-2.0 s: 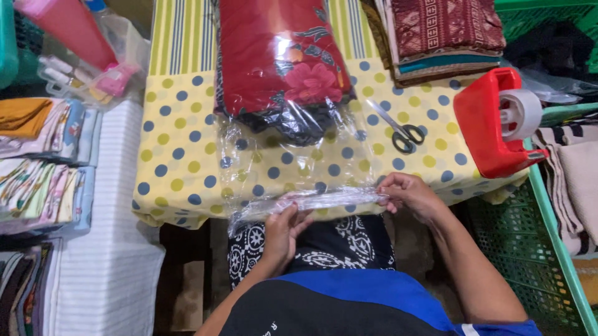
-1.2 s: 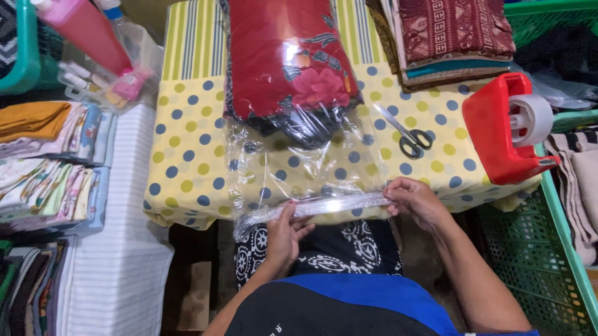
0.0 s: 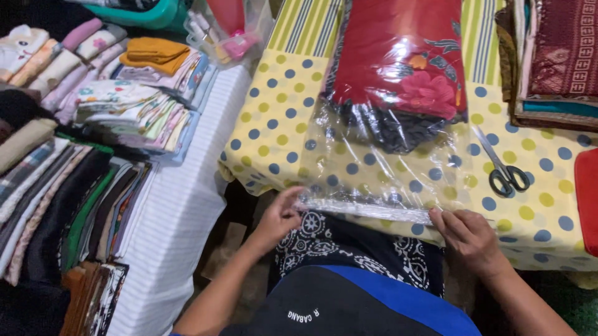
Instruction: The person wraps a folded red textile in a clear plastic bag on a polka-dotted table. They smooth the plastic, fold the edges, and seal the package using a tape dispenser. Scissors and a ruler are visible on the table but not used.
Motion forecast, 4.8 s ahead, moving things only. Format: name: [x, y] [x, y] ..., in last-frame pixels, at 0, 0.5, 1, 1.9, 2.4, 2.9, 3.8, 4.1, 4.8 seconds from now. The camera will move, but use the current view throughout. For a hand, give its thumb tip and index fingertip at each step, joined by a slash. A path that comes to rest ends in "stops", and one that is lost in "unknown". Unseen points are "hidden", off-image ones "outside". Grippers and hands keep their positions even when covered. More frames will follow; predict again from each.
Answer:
left hand: [304, 219]/[304, 186] [293, 197]/[295, 201] [350, 218]/[356, 214] [330, 201]/[336, 200] [323, 198]/[332, 196] [313, 197]/[332, 199] [288, 191]/[308, 184] [337, 213]/[342, 199] [342, 200]/[341, 198]
right hand: [439, 221]/[431, 210] [438, 219]/[429, 209] [440, 220]/[433, 213] [445, 219]/[439, 211] [456, 221]/[450, 220] [450, 224]/[448, 219] [449, 222]/[447, 218] [451, 226]/[446, 213] [446, 216]/[446, 210]

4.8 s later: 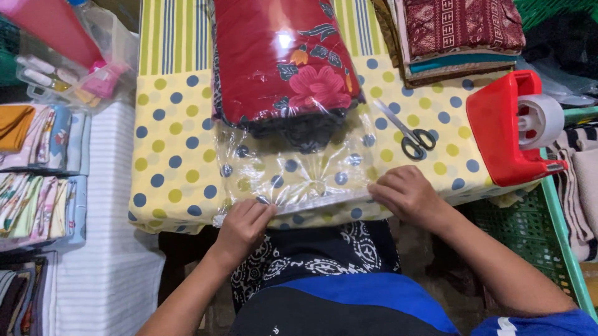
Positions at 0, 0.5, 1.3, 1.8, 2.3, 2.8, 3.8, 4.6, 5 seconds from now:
clear plastic bag with folded red floral textile: [288, 86] [290, 85] [291, 78] [292, 77] [291, 75] [286, 75] [288, 72] stops
left hand: [273, 210]/[273, 207] [254, 210]/[270, 201] [263, 203]/[268, 196] [259, 202]/[265, 198] [236, 205]/[238, 205] [265, 202]/[266, 192] [263, 191]/[268, 190] [248, 188]/[253, 185] [240, 189]/[253, 177]
right hand: [371, 192]/[370, 186] [379, 186]/[374, 184] [371, 186]/[368, 178] [376, 180]/[372, 178] [376, 177]/[372, 177] [373, 175]/[371, 177] [367, 174]/[368, 170] [375, 160]/[370, 163] [374, 161]/[371, 162]

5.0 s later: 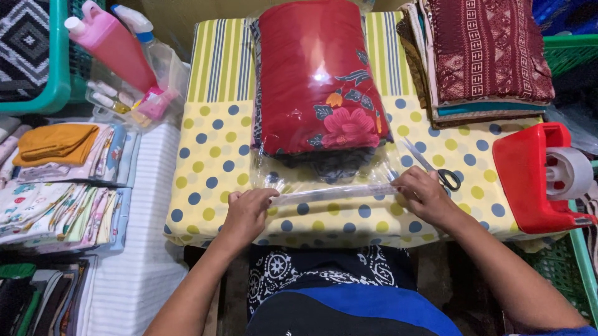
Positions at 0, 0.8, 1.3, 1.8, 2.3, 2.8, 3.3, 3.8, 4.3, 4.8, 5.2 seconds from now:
left hand: [266, 205]/[279, 194] [289, 209]/[288, 195] [296, 192]/[298, 190] [293, 193]/[295, 189] [284, 192]/[298, 183] [289, 191]/[299, 179] [287, 186]/[300, 179] [273, 186]/[283, 178] [251, 190]/[251, 190] [246, 185]/[245, 182] [293, 187]/[297, 177]
right hand: [398, 187]/[395, 188] [394, 194]/[393, 187] [392, 194]/[392, 185] [393, 191]/[395, 187] [400, 177]/[396, 178] [394, 177]/[392, 175] [389, 171]/[390, 170] [374, 176]/[375, 169] stops

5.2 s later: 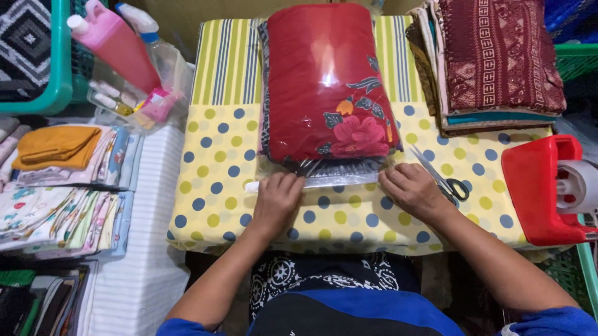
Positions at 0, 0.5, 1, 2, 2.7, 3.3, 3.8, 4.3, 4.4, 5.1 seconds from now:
clear plastic bag with folded red floral textile: [327, 91] [332, 88] [332, 90] [333, 88] [333, 95] [335, 100] [337, 101] stops
left hand: [300, 189]/[304, 179] [295, 188]/[305, 175] [299, 181]/[308, 173] [302, 171]/[304, 168] [292, 182]/[297, 181] [280, 181]/[277, 179] [286, 169]/[295, 161] [342, 185]/[356, 139] [342, 185]/[355, 140] [343, 181]/[355, 139]
right hand: [384, 179]/[381, 175] [395, 171]/[383, 168] [388, 170]/[384, 171] [386, 166]/[385, 162] [391, 173]/[388, 175] [392, 178]/[396, 178] [393, 177]/[399, 175] [392, 181]/[399, 172] [397, 183]/[402, 174] [408, 177]/[411, 172]

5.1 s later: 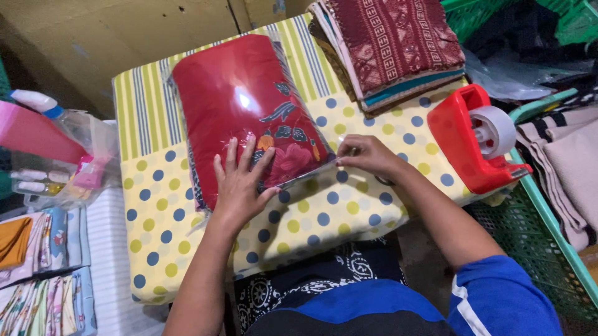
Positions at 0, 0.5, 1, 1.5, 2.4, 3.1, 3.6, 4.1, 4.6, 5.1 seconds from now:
roll of clear tape: [491, 132] [491, 132] [491, 132] [507, 143] [488, 124] [491, 130] [493, 125] [488, 128] [490, 132] [491, 133]
right hand: [337, 166]/[339, 160] [536, 154]/[533, 142] [516, 172]/[517, 178] [547, 175]/[539, 178] [509, 133]/[515, 140] [489, 144]/[514, 138] [492, 130]/[515, 123] [503, 130]/[515, 135] [510, 150]/[516, 161] [526, 162]/[520, 170]

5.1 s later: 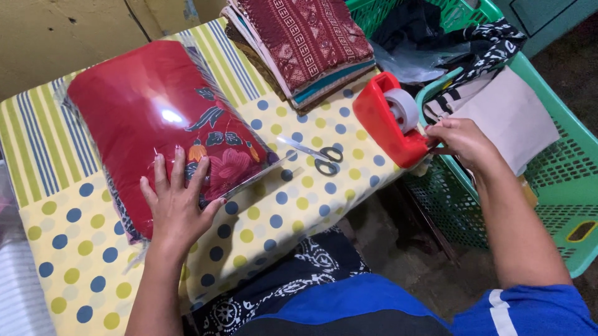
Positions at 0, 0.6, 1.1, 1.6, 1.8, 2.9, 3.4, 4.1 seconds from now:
small strip of clear tape: hidden hidden hidden hidden hidden [427, 155] [375, 182] [275, 185]
right hand: [429, 129]/[427, 137] [446, 143]/[443, 144] [440, 149]/[436, 153] [447, 133]/[439, 138] [445, 142]/[439, 147] [425, 157]/[426, 163] [377, 183]/[375, 178] [278, 192]/[268, 157]

